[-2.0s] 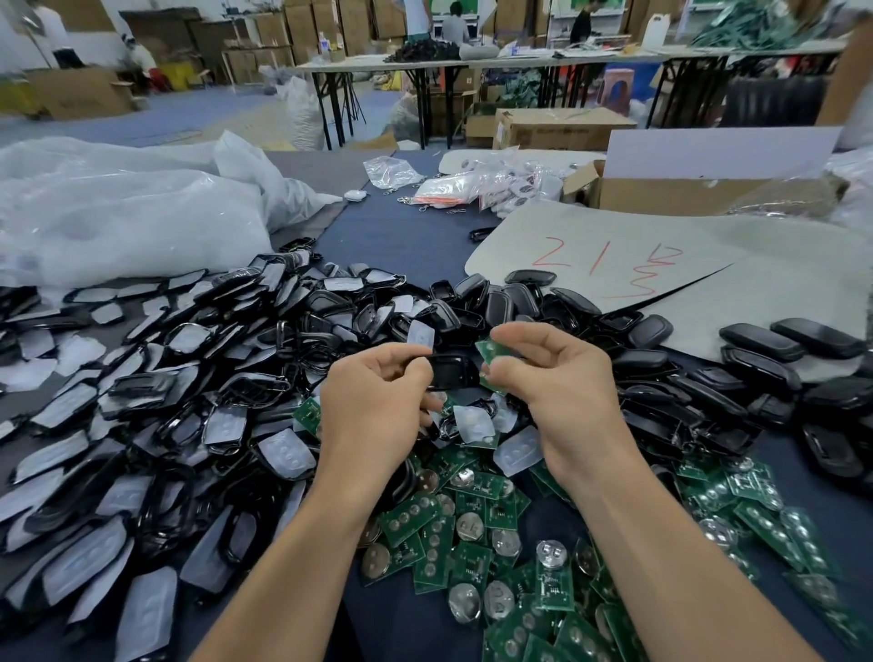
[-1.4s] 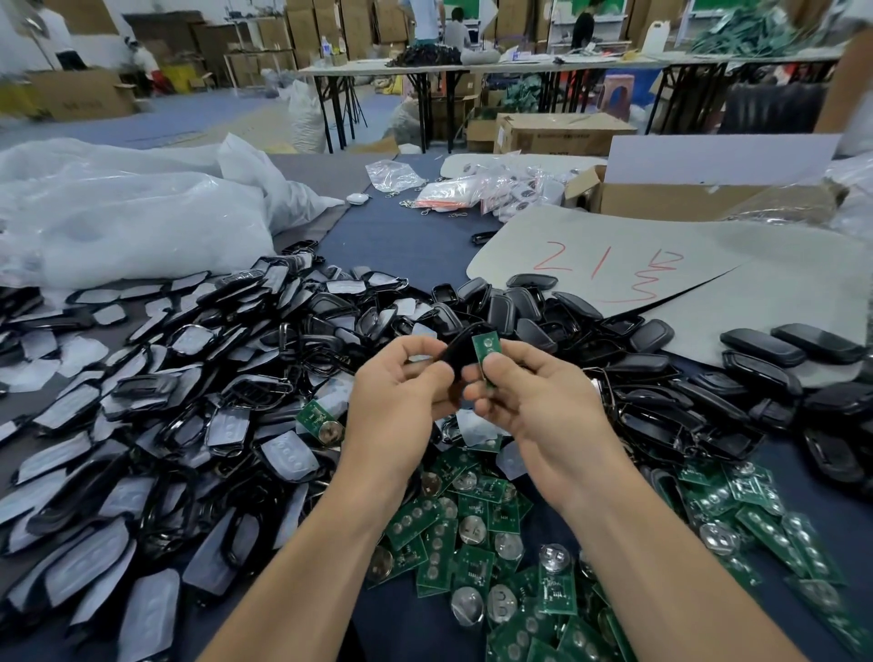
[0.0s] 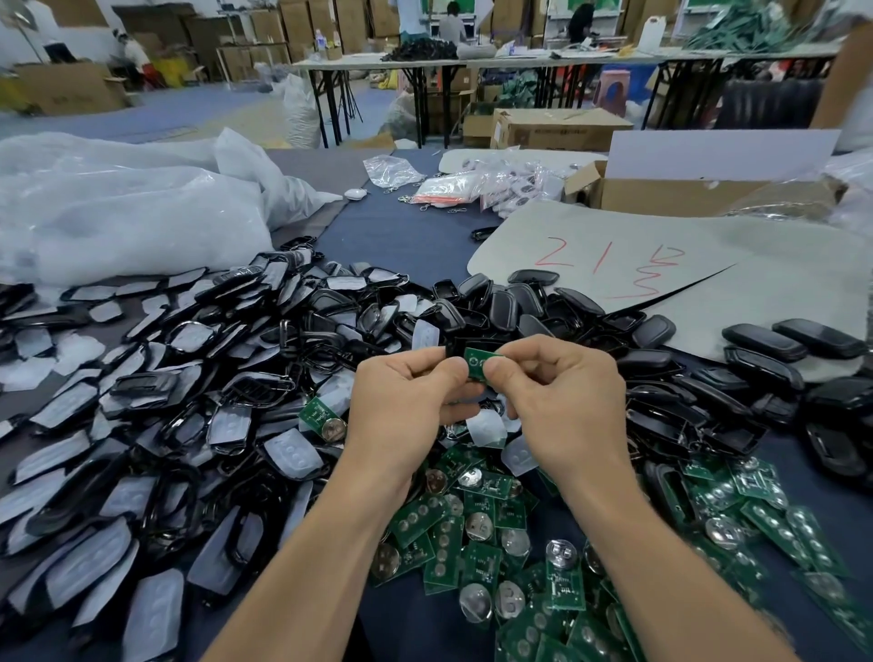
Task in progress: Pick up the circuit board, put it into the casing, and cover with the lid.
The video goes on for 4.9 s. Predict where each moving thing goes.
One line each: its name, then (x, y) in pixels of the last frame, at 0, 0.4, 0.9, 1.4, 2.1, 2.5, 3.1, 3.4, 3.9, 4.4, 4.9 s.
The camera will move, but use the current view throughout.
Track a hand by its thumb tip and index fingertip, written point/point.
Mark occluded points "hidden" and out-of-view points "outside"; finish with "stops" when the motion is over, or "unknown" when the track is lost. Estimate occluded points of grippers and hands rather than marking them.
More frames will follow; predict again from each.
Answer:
green circuit board: (479, 363) (478, 365) (486, 369) (489, 373) (482, 356) (480, 359) (478, 393) (376, 315) (246, 337) (365, 334) (383, 346)
black key fob casing: (460, 358) (465, 359) (476, 368) (484, 370) (475, 353) (473, 353) (473, 386) (374, 313) (245, 337) (367, 340) (427, 358)
left hand: (459, 363)/(465, 356) (465, 361)/(480, 350) (483, 377)/(491, 365) (485, 378)/(504, 356) (478, 365)/(467, 342) (474, 367)/(466, 345) (478, 409)/(504, 364) (388, 335)/(372, 308) (268, 345)/(245, 328) (384, 355)/(385, 340) (453, 358)/(455, 374)
right hand: (486, 363)/(489, 369) (482, 358)/(501, 367) (492, 372)/(489, 381) (492, 378)/(487, 382) (500, 360)/(499, 351) (496, 354)/(501, 352) (491, 381)/(491, 382) (467, 372)/(457, 369) (348, 319)/(354, 311) (486, 353)/(488, 353) (485, 362)/(488, 360)

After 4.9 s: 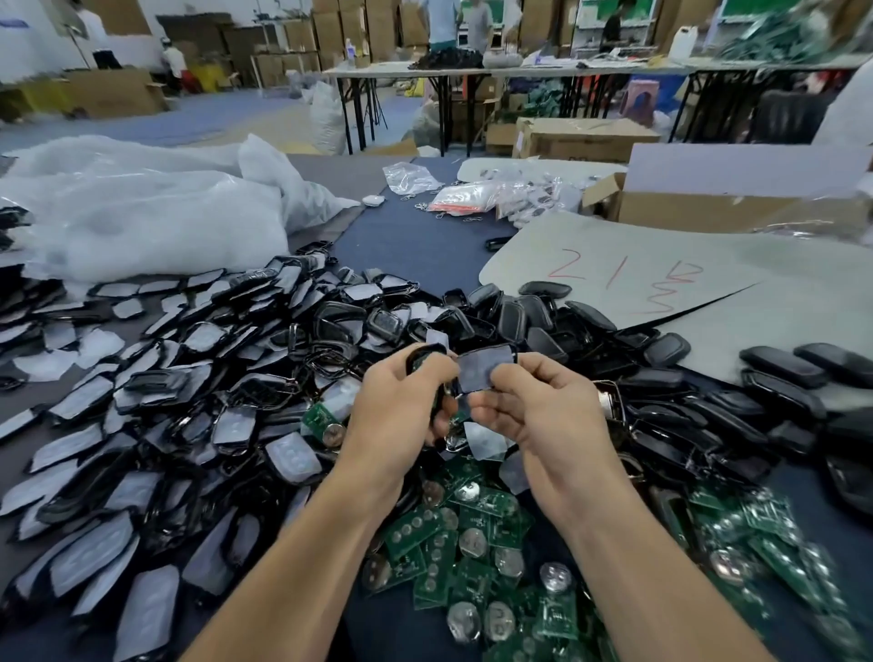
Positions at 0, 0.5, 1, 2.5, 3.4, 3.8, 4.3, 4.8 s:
green circuit board: (386, 354) (406, 370) (385, 360) (437, 367) hidden hidden hidden hidden
black key fob casing: (428, 369) (406, 368) (385, 357) (436, 377) (462, 381) stops
black lid with white button pad: (484, 367) (481, 406) (472, 403) (453, 384) (473, 383) (471, 380) stops
left hand: (455, 370)/(456, 386) (460, 392)/(462, 387) (445, 356)/(444, 350) (454, 368)/(449, 362) (477, 410)/(474, 347) (482, 409)/(478, 353) (477, 404)/(474, 351) (473, 401)/(471, 356)
right hand: (488, 374)/(490, 374) (494, 371)/(451, 420) (481, 387)/(436, 403) (462, 405)/(440, 365) (471, 417)/(466, 359) (467, 425)/(464, 368) (455, 411)/(451, 365) (457, 411)/(457, 351)

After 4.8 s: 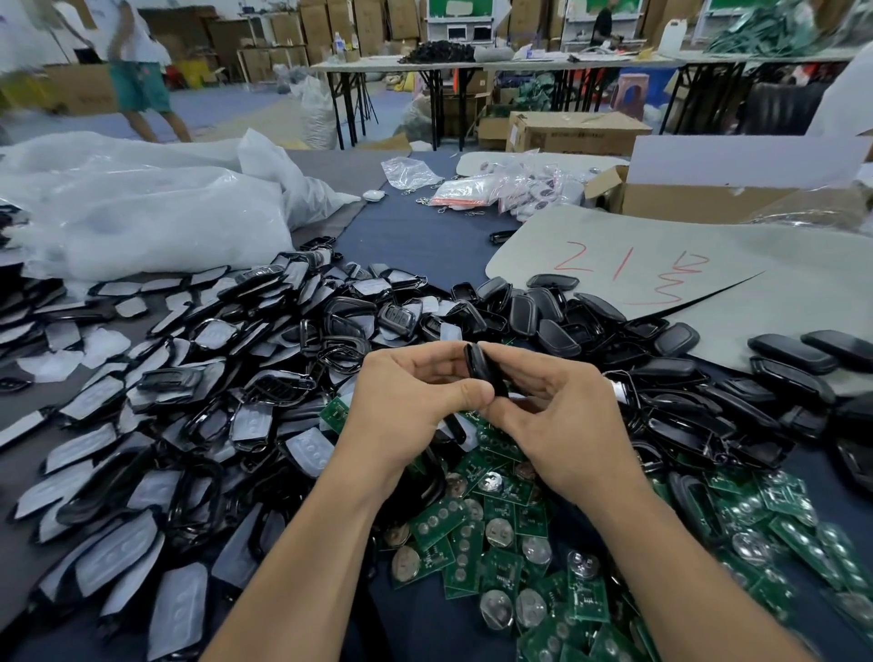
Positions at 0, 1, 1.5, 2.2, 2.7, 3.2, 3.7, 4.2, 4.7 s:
black key fob casing: (477, 369) (485, 361) (474, 369) (475, 342) (477, 380) (482, 377) (484, 387) (485, 388) (493, 390)
black lid with white button pad: (486, 370) (489, 353) (482, 364) (527, 350) (504, 364) (509, 370) (501, 387) stops
left hand: (494, 393)/(491, 348) (479, 357)/(470, 341) (492, 384)/(495, 333) (467, 355)/(458, 334) (478, 380)/(482, 359) (479, 370)/(492, 356) (464, 376)/(489, 366) (462, 377)/(484, 364) (477, 377)/(490, 361)
right hand: (477, 403)/(476, 343) (500, 374)/(498, 350) (496, 357)/(494, 357) (536, 345)/(515, 340) (499, 382)/(496, 341) (496, 387)/(496, 341) (488, 402)/(474, 359) (495, 402)/(482, 354) (489, 409)/(474, 361)

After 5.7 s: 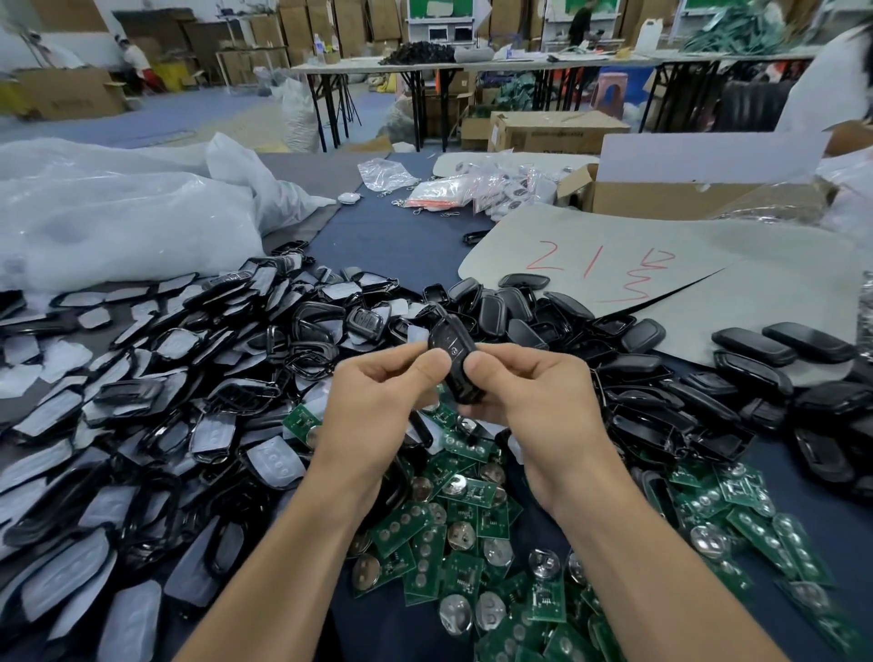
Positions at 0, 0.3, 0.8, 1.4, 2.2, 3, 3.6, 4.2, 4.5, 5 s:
black key fob casing: (456, 362) (439, 369) (436, 375) (754, 349) stops
black lid with white button pad: (457, 356) (440, 364) (439, 370) hidden hidden hidden hidden hidden hidden hidden
translucent white button pad: hidden hidden hidden (479, 409) (519, 350) hidden hidden hidden hidden hidden
black key fob casing: hidden hidden hidden hidden hidden (519, 403) (483, 351) (370, 333) (409, 358) (443, 379)
green circuit board: hidden hidden hidden hidden hidden hidden hidden hidden (472, 368) (495, 359)
left hand: (449, 352)/(461, 342) (433, 337)/(463, 350) (415, 325)/(458, 353) (379, 340)/(395, 318) (397, 366)/(410, 337) (385, 376)/(391, 334) (466, 371)/(463, 329) (391, 337)/(382, 306) (400, 354)/(420, 320) (433, 382)/(448, 331)
right hand: (468, 361)/(459, 355) (450, 370)/(437, 367) (445, 378)/(436, 384) (465, 415)/(453, 393) (514, 359)/(522, 351) (534, 393)/(507, 376) (485, 362)/(469, 354) (442, 451)/(443, 433) (483, 367)/(471, 367) (490, 356)/(492, 333)

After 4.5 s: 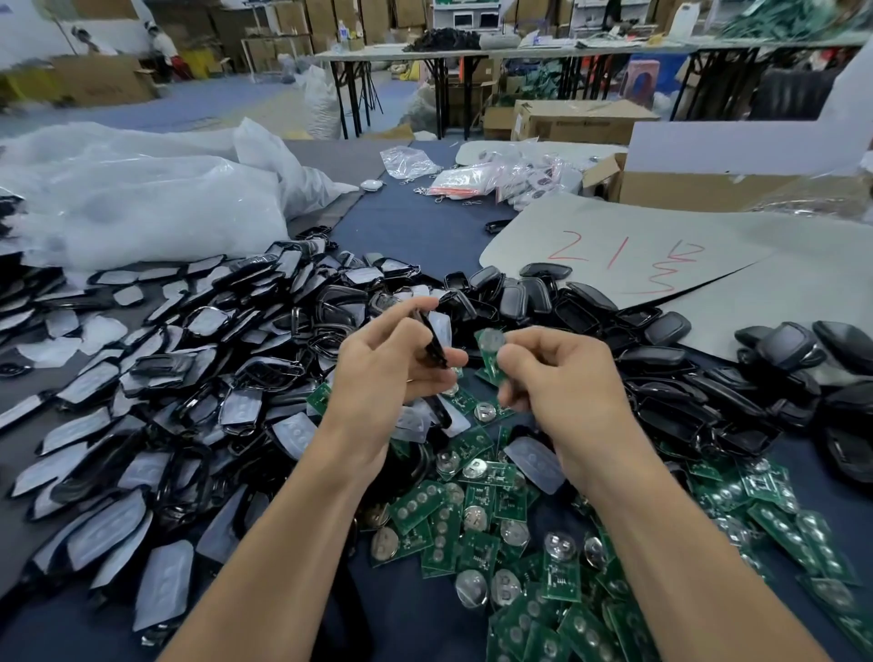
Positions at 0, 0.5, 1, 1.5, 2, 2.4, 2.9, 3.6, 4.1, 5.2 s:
black key fob casing: (431, 341) (463, 363) (469, 365) (468, 360) (476, 345) (459, 335) (467, 347) (475, 359) (478, 360) (287, 308)
green circuit board: (492, 354) (516, 345) (505, 339) (502, 337) (521, 325) (475, 353) (494, 363) (484, 369) (486, 366) (286, 299)
left hand: (422, 336)/(443, 304) (454, 367)/(469, 316) (466, 382)/(458, 331) (477, 384)/(452, 337) (463, 363)/(455, 327) (441, 333)/(454, 318) (451, 358)/(464, 335) (455, 378)/(485, 351) (478, 386)/(489, 351) (306, 315)/(289, 295)
right hand: (504, 353)/(492, 352) (511, 342)/(514, 320) (504, 352)/(527, 336) (503, 365)/(516, 316) (521, 338)/(529, 326) (479, 362)/(484, 356) (497, 347)/(481, 319) (489, 354)/(488, 351) (487, 350)/(489, 344) (370, 329)/(344, 317)

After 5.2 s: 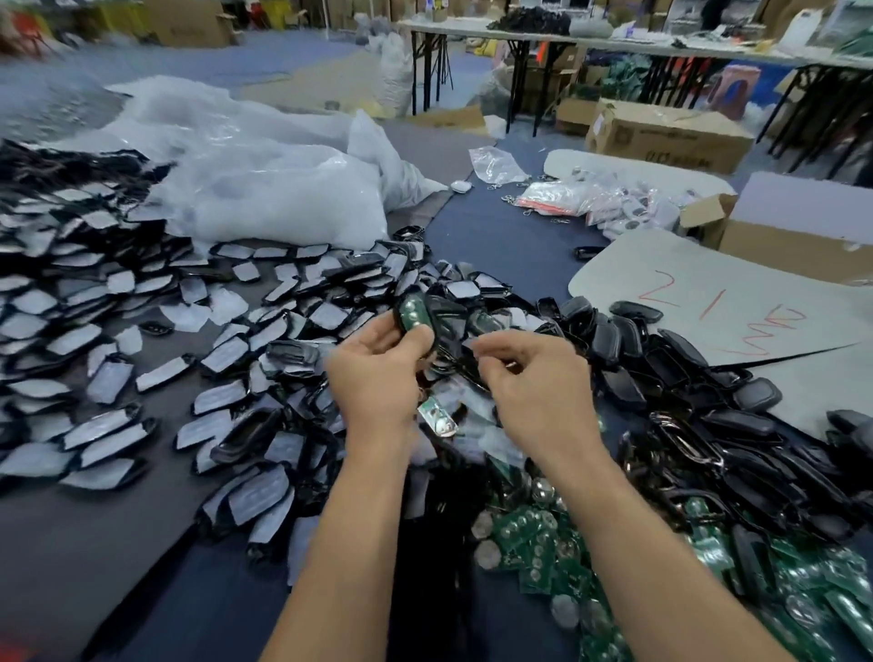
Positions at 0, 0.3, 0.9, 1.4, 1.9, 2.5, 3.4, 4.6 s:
black key fob casing: (415, 325) (311, 311) (339, 328) (443, 408) (500, 436) (508, 483) (539, 467) (530, 471)
green circuit board: (415, 317) (306, 304) (336, 320) (445, 408) (501, 439) (507, 469) (538, 471) (532, 469)
black lid with white button pad: hidden hidden hidden (537, 431) (579, 479) (593, 476) (611, 466) (618, 492)
left hand: (429, 333)/(419, 314) (325, 316)/(303, 303) (350, 334)/(334, 314) (466, 434)/(468, 402) (543, 455)/(551, 455) (570, 492)/(561, 471) (581, 483)/(598, 455) (535, 453)/(566, 422)
right hand: (487, 357)/(466, 344) (354, 307)/(352, 321) (389, 372)/(409, 320) (526, 444)/(536, 447) (589, 467)/(556, 482) (577, 503)/(606, 451) (625, 462)/(583, 461) (636, 496)/(590, 484)

